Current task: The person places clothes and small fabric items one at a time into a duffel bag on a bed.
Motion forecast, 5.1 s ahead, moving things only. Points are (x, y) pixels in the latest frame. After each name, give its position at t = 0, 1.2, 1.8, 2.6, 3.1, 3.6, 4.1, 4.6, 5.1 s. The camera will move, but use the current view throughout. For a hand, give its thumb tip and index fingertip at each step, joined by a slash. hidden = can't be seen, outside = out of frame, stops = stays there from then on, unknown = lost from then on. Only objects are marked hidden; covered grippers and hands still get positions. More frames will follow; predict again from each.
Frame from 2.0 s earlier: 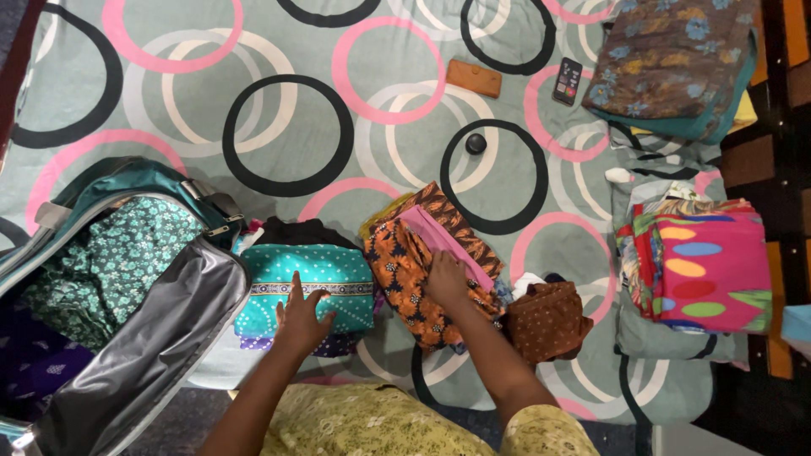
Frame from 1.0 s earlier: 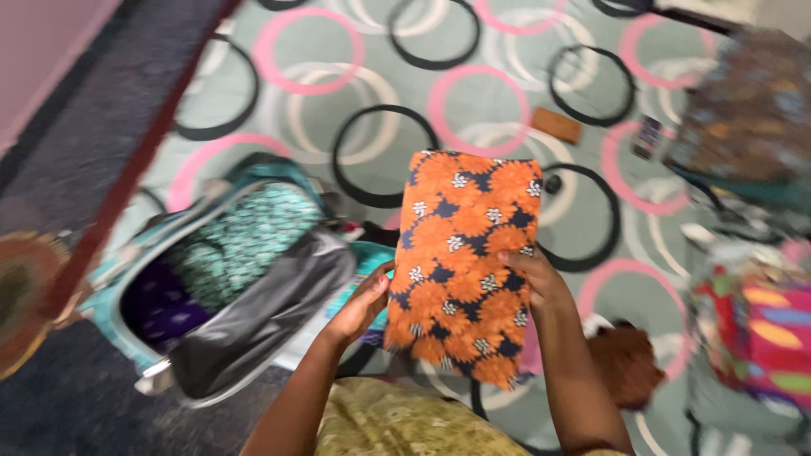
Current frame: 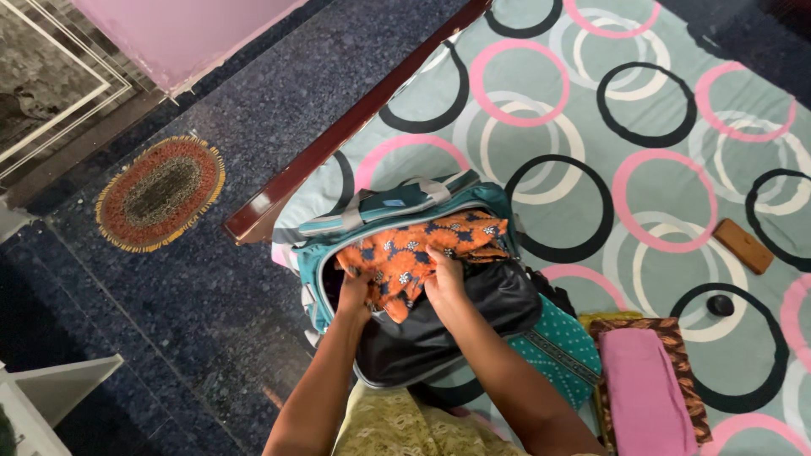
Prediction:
orange floral folded cloth: (412, 256) (400, 269) (348, 272) stops
plain pink folded cloth: (646, 393) (646, 393) (646, 393) (635, 393) (646, 388) (645, 389) (710, 389) (471, 315) (430, 268)
left hand: (371, 270)/(368, 257) (355, 294)/(349, 276) (456, 293)/(447, 287) (552, 376)/(546, 348) (554, 378)/(546, 349) (570, 387)/(561, 361) (604, 348)/(601, 348) (392, 286)/(414, 276) (373, 274)/(373, 264)
right hand: (429, 248)/(431, 240) (440, 308)/(440, 282) (528, 338)/(523, 328) (636, 420)/(665, 405) (620, 418)/(620, 402) (637, 400)/(647, 383) (718, 382)/(713, 359) (518, 384)/(492, 380) (468, 321)/(451, 308)

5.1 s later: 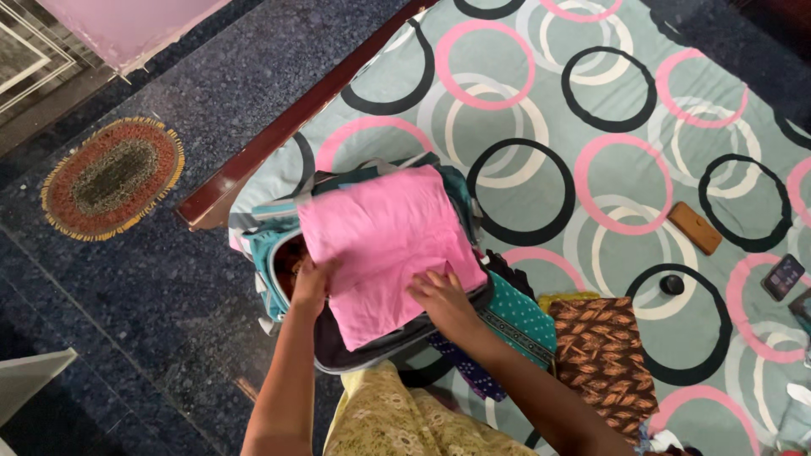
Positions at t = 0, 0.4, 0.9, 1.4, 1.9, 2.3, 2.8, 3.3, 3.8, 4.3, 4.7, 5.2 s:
plain pink folded cloth: (387, 251) (387, 246) (386, 238) (392, 229) (384, 232) (395, 227) (395, 231) (413, 234) (404, 220) stops
teal duffel bag: (361, 263) (361, 263) (361, 263) (362, 255) (363, 249) (366, 248) (363, 253) (365, 243) stops
left hand: (331, 258)/(332, 248) (332, 238)/(332, 228) (337, 231)/(329, 221) (376, 283)/(379, 270) (389, 303)/(399, 273) (357, 221)/(315, 216) (345, 219)/(318, 212) (415, 212)/(395, 195) (428, 221)/(421, 195) (529, 298)/(533, 275) (534, 358)/(535, 336) (509, 344)/(505, 323)
right hand: (424, 303)/(408, 290) (421, 272)/(407, 259) (415, 262)/(414, 262) (455, 255)/(466, 239) (467, 261)/(471, 271) (472, 254)/(475, 255) (472, 265)/(483, 274) (475, 271)/(484, 266) (478, 302)/(501, 277) (523, 357)/(543, 341) (546, 391)/(564, 378) (555, 361)/(582, 345)

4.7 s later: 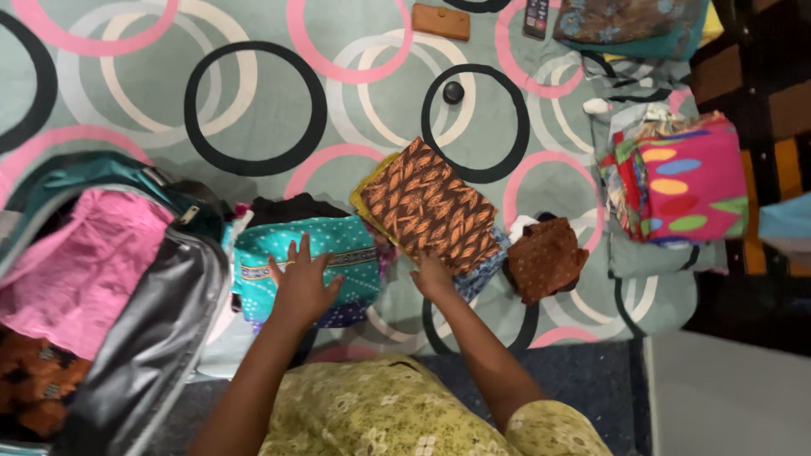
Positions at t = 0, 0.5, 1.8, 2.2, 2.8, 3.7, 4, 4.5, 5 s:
brown and orange leaf-print cloth: (431, 209) (434, 208) (282, 113) (22, 154) (80, 321) (99, 318) (117, 308) (57, 343) (57, 343)
mustard yellow printed cloth: (367, 193) (367, 193) (367, 193) (367, 193) (367, 193) (367, 193) (367, 193) (367, 193) (424, 208)
teal duffel bag: (108, 304) (108, 304) (108, 304) (131, 306) (99, 313) (91, 319) stops
left hand: (340, 280)/(331, 259) (317, 283)/(303, 267) (102, 326)/(86, 321) (9, 385)/outside outside (85, 375)/(50, 343) (84, 353)/(54, 338) (215, 288)/(197, 252) (335, 278)/(329, 246)
right hand: (409, 274)/(418, 250) (406, 240)/(418, 210) (332, 134)/(328, 108) (112, 238)/(100, 229) (118, 344)/(122, 348) (105, 328)/(41, 294) (119, 308)/(84, 256) (270, 285)/(248, 276) (444, 254)/(449, 245)

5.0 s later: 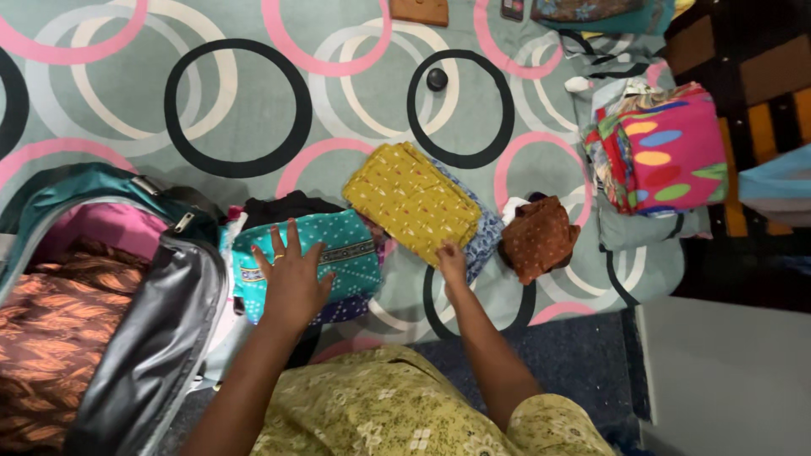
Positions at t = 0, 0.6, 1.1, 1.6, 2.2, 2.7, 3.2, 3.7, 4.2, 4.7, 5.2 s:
mustard yellow printed cloth: (412, 200) (412, 204) (412, 194) (392, 131) (100, 285) (125, 291) (110, 300) (136, 266) (142, 275) (112, 267) (84, 273)
left hand: (332, 278)/(322, 246) (340, 270)/(333, 248) (330, 273)/(323, 252) (197, 292)/(194, 283) outside (66, 346)/(55, 331) (55, 351)/(28, 348) (101, 289)/(42, 305) (126, 331)/(47, 308) (121, 321)/(92, 288) (287, 260)/(269, 222)
right hand: (435, 244)/(439, 235) (442, 227)/(445, 225) (441, 212)/(448, 196) (409, 154)/(416, 114) (151, 231)/(123, 202) (147, 227)/(155, 221) (146, 228)/(110, 193) (152, 213)/(137, 181) (176, 257)/(156, 185) (153, 293)/(163, 267) (350, 245)/(340, 236)

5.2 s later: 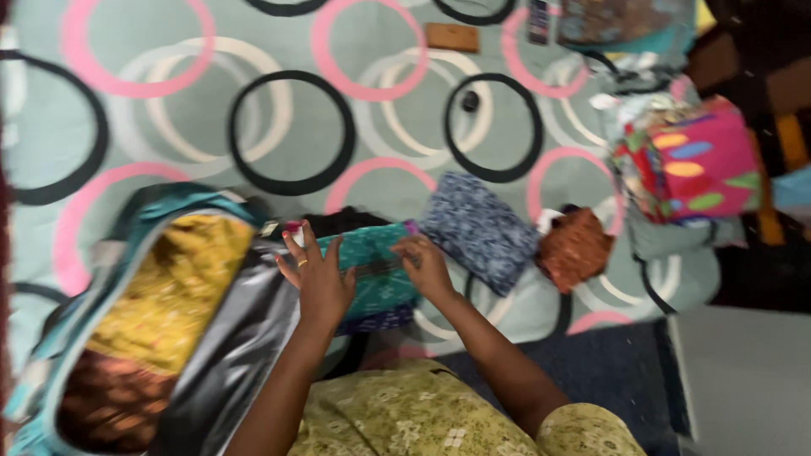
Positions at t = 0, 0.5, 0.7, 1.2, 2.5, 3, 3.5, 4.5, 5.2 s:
blue and white leaf-print cloth: (479, 232) (478, 229) (478, 231) (478, 227) (223, 276) (216, 313) (194, 321) (189, 305) (210, 287)
left hand: (352, 272)/(338, 237) (423, 260)/(410, 222) (422, 258)/(407, 219) (423, 262)/(406, 228) (127, 387)/(161, 321) (183, 365)/(178, 352) (119, 383)/(120, 363) (151, 347)/(126, 364) (198, 331)/(150, 307)
right hand: (405, 258)/(396, 249) (499, 263)/(507, 257) (499, 265)/(522, 260) (502, 248)/(508, 243) (315, 218)/(282, 195) (250, 249)/(239, 241) (202, 249)/(205, 229) (193, 272)/(174, 239) (225, 237)/(210, 208)

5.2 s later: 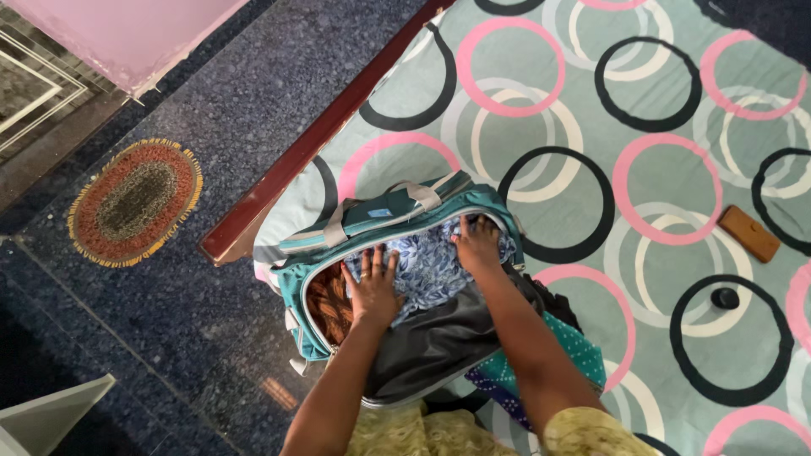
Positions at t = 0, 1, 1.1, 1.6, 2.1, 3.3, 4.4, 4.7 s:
blue and white leaf-print cloth: (426, 266) (403, 256) (405, 257) (419, 258) stops
stack of clothes topped by teal dotted cloth: (551, 361) (551, 361) (551, 361) (551, 361) (551, 361) (584, 366) (594, 372) (588, 363)
left hand: (406, 294)/(395, 251) (447, 294)/(448, 293) (444, 287)/(450, 284) (492, 322)/(506, 310) (531, 400)/(531, 362) (554, 365)/(550, 360) (547, 393)/(550, 371) (550, 391)/(549, 375)
right hand: (455, 238)/(464, 211) (535, 304)/(548, 278) (555, 309)/(562, 284) (604, 376)/(595, 364) (589, 397)/(582, 385) (556, 370)/(546, 364) (545, 364)/(541, 359) (550, 365)/(550, 361)

